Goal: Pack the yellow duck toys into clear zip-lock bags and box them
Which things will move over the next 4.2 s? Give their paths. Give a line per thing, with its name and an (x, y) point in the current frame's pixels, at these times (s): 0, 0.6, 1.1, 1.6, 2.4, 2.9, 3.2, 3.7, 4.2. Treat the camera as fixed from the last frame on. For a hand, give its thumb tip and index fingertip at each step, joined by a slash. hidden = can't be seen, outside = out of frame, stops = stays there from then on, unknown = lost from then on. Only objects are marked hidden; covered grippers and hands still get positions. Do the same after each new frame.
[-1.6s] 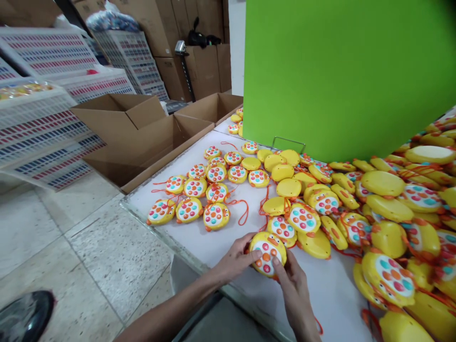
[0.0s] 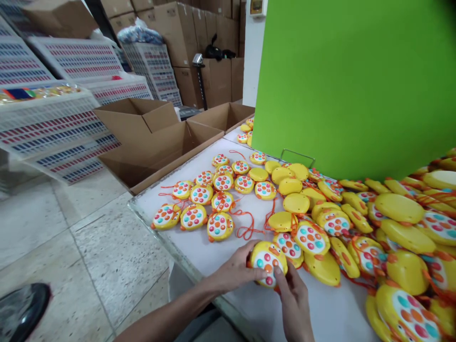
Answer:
yellow duck toy: (268, 263) (253, 209) stops
yellow duck toy: (265, 190) (267, 188) (263, 202) (280, 255) (273, 267) (258, 237) (258, 192) stops
yellow duck toy: (282, 221) (282, 221) (282, 221) (282, 221) (282, 221) (282, 221) (282, 221) (271, 239) (270, 271)
left hand: (269, 276)/(270, 248) (269, 205)/(272, 186) (262, 194)/(268, 199) (275, 256)/(278, 239) (272, 255)/(269, 258) (256, 237)/(256, 231) (273, 236)/(272, 218) (265, 231)/(269, 226) (274, 263)/(275, 256)

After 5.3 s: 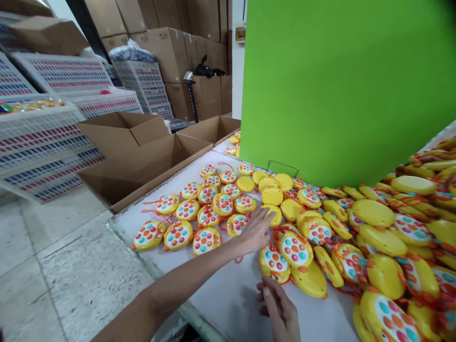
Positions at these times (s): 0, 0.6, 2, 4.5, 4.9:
yellow duck toy: (271, 215) (267, 259) (264, 301) (227, 179) (227, 179)
yellow duck toy: (272, 196) (272, 196) (272, 196) (281, 209) (274, 267)
left hand: (271, 239)/(279, 219) (265, 250)/(267, 243) (266, 291)/(265, 288) (273, 214)/(269, 210) (263, 273)/(266, 258)
right hand: (266, 289)/(262, 280) (282, 277)/(278, 264) (274, 299)/(271, 277) (279, 278)/(276, 265) (285, 274)/(280, 263)

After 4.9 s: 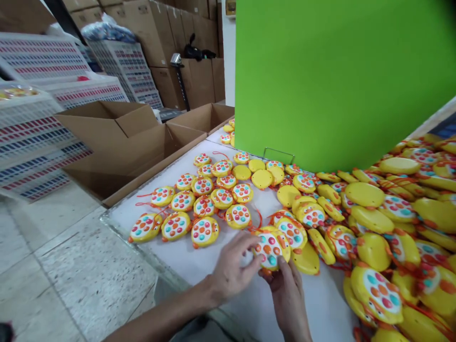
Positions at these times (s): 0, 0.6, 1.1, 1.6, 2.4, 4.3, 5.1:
yellow duck toy: (271, 249) (260, 263) (259, 262) (260, 273) (258, 264) (228, 180) (228, 180)
yellow duck toy: (262, 179) (262, 179) (262, 179) (262, 179) (262, 179) (261, 220) (261, 256)
left hand: (261, 255)/(263, 242) (260, 263)/(259, 245) (258, 274)/(257, 247) (258, 284)/(260, 262) (251, 259)/(252, 248) (259, 212)/(260, 210) (257, 261)/(258, 236)
right hand: (281, 255)/(277, 245) (266, 270)/(268, 251) (267, 268)/(268, 251) (265, 267)/(271, 248) (264, 275)/(275, 252) unknown

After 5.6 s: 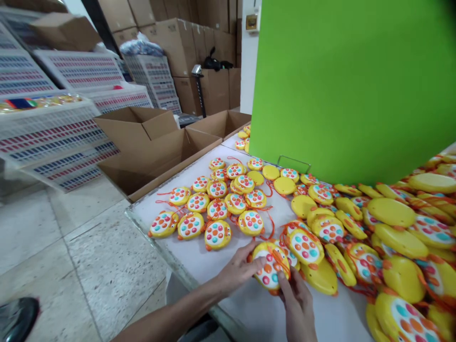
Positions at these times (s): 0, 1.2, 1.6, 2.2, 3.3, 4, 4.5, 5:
yellow duck toy: (271, 264) (238, 249) stops
yellow duck toy: (255, 178) (255, 178) (259, 177) (284, 200) outside outside outside (279, 290)
left hand: (265, 257)/(266, 242) (248, 164)/(247, 164) (245, 169)/(247, 173) (281, 195)/(278, 191) outside outside (273, 334)/(277, 330) (266, 299)/(274, 295)

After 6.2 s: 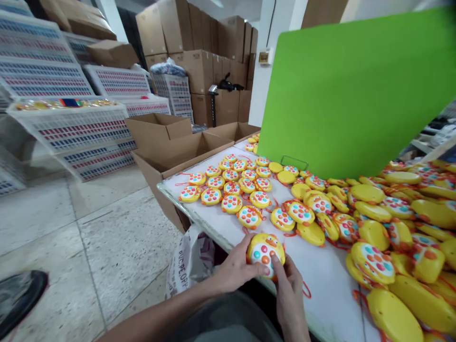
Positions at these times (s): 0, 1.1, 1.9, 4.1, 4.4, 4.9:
yellow duck toy: (266, 255) hidden (243, 189) stops
yellow duck toy: (286, 177) (287, 172) (263, 216) (220, 184) stops
yellow duck toy: (276, 167) (276, 167) (276, 167) (270, 189) (268, 218) (266, 225)
left hand: (269, 273)/(265, 241) (289, 176)/(293, 168) (265, 206)/(262, 202) (271, 177)/(272, 175) (268, 203)/(271, 200) (261, 211)/(265, 208)
right hand: (275, 257)/(272, 250) (284, 205)/(281, 204) (272, 219)/(269, 215) (276, 209)/(268, 208) (275, 214)/(273, 211) (276, 225)/(272, 222)

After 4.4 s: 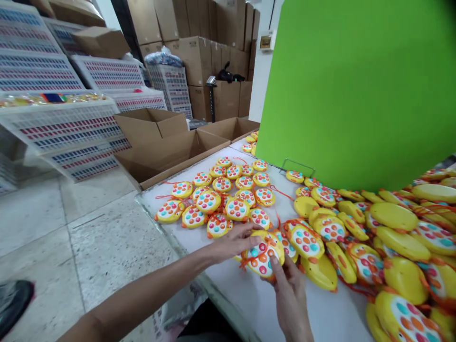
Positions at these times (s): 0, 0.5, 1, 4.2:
yellow duck toy: (264, 254) (262, 263) (263, 260) (237, 179)
left hand: (264, 242)/(269, 233) (254, 254)/(260, 242) (261, 278)/(261, 238) (327, 203)/(318, 176)
right hand: (274, 256)/(272, 244) (274, 274)/(269, 260) (269, 270)/(270, 254) unknown

